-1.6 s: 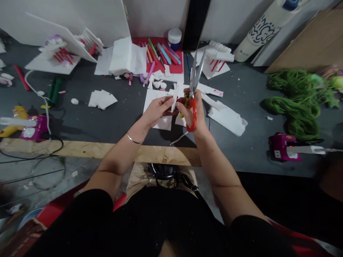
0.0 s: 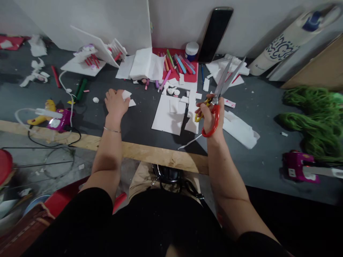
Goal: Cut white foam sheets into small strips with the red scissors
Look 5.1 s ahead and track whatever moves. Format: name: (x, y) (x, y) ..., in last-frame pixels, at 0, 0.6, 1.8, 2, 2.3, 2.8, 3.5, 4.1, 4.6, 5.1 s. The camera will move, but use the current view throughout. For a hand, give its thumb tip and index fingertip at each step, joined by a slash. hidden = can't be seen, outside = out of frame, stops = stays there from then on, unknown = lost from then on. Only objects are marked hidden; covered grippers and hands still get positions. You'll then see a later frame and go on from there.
red and yellow scissors: (215, 101) (219, 98) (223, 97) (222, 97) (205, 103) (199, 105) (198, 106) (196, 108) (197, 106) (199, 105)
bunch of white foam strips: (127, 99) (140, 100) (150, 101) (150, 101) (150, 101) (150, 101) (150, 101) (149, 101) (154, 102) (160, 103)
left hand: (134, 97)/(126, 91) (150, 108)/(137, 89) (181, 113)/(178, 100) (184, 113)/(177, 92) (189, 122)/(184, 90) (182, 105)/(182, 93) (172, 122)/(171, 115) (153, 105)/(141, 99) unknown
right hand: (200, 104)/(204, 97) (203, 101)/(207, 93) (206, 99)/(211, 91) (205, 98)/(211, 92) (187, 107)/(195, 99) (183, 109)/(190, 105) (184, 111)/(188, 106) (182, 111)/(188, 108) (183, 111)/(189, 107) (185, 108)/(190, 106)

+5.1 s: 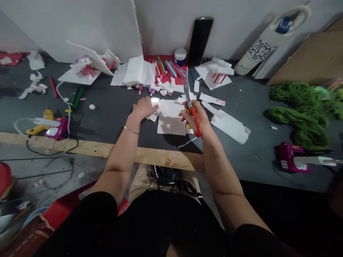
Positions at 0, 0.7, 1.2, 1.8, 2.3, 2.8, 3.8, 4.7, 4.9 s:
red and yellow scissors: (190, 106) (192, 105) (192, 106) (192, 106) (183, 103) (169, 102) (180, 107) (168, 117) (168, 117)
bunch of white foam strips: (154, 106) (158, 107) (154, 108) (156, 114) (157, 114) (157, 114) (152, 110) (144, 106) (142, 107)
left hand: (157, 108)/(153, 104) (159, 115)/(158, 104) (151, 116)/(150, 106) (152, 121)/(153, 113) (153, 122)/(158, 106) (152, 123)/(158, 107) (150, 120)/(150, 102) (145, 109)/(144, 101) (141, 105)/(140, 100)
right hand: (177, 109)/(182, 107) (177, 109)/(184, 105) (180, 109)/(184, 105) (178, 109)/(184, 104) (168, 113)/(175, 101) (160, 112)/(164, 102) (171, 109)/(173, 105) (164, 106)/(159, 116) (164, 106)/(159, 115)

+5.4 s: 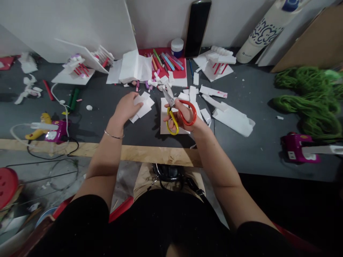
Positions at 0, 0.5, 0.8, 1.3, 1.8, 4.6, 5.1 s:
red and yellow scissors: (174, 106) (174, 107) (173, 107) (173, 106) (179, 103) (191, 97) (192, 93)
bunch of white foam strips: (143, 105) (148, 100) (143, 97) (148, 100) (150, 98) (170, 103) (168, 102)
left hand: (141, 104)/(138, 95) (145, 109)/(142, 94) (140, 102)/(139, 92) (148, 104)/(146, 95) (150, 107)/(149, 97) (158, 94)/(157, 99) (168, 97)/(161, 100)
right hand: (171, 96)/(164, 107) (171, 96)/(164, 106) (169, 98)/(163, 107) (169, 99)/(164, 105) (166, 105)/(171, 100) (176, 99)/(182, 90) (182, 95)/(185, 85)

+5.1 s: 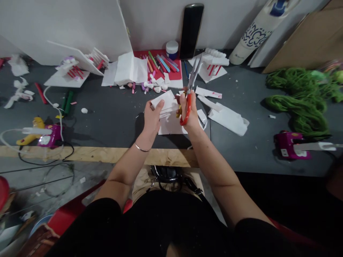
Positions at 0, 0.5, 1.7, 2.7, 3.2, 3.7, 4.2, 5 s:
red and yellow scissors: (188, 94) hidden (196, 93) stops
bunch of white foam strips: (165, 104) (168, 109) (144, 102) (144, 105) (143, 107) (142, 107) (142, 106) (144, 111)
left hand: (164, 99)/(157, 102) (167, 101)/(160, 103) (148, 111)/(146, 91) (142, 112)/(144, 103) (144, 117)/(148, 111) (145, 121)/(143, 115) (141, 117)/(141, 112) (145, 117)/(141, 109)

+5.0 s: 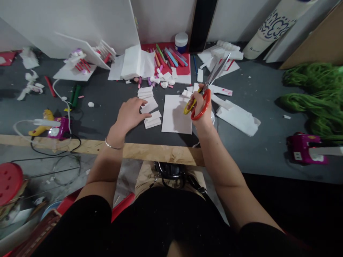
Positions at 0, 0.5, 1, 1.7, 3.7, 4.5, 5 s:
red and yellow scissors: (205, 90) (205, 89) (205, 89) (204, 90) (204, 89) (211, 87) (218, 86)
left hand: (149, 112)/(146, 104) (146, 108)/(146, 102) (145, 108)/(145, 102) (144, 89)/(146, 83) (141, 103)/(145, 98) (138, 98)/(142, 96) (170, 130)/(173, 127)
right hand: (194, 89)/(197, 87) (193, 90)/(197, 87) (194, 90)/(196, 88) (193, 90)/(195, 86) (193, 89)/(194, 87) (200, 87)/(203, 86) (209, 85)/(215, 79)

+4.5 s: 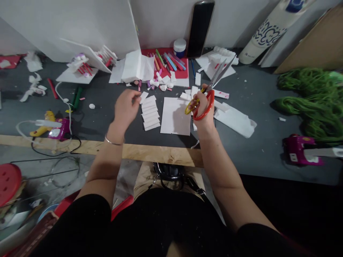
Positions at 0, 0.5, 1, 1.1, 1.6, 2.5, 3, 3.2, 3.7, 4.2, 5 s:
bunch of white foam strips: (150, 112) (150, 112) (149, 109) (147, 107) (144, 106) (145, 108) (145, 110) (145, 110) stops
left hand: (138, 101)/(142, 99) (169, 132)/(172, 129) (161, 121)/(161, 109) (157, 118)/(158, 107) (136, 102)/(137, 96) (143, 124)/(142, 120) (144, 129)/(143, 124) (144, 122)/(144, 117) (145, 124)/(143, 119) (147, 117)/(143, 111) (153, 117)/(151, 111)
right hand: (198, 91)/(201, 90) (206, 88)/(211, 83) (204, 88)/(209, 83) (203, 89)/(208, 85) (203, 88)/(206, 86) (198, 92)/(203, 90) stops

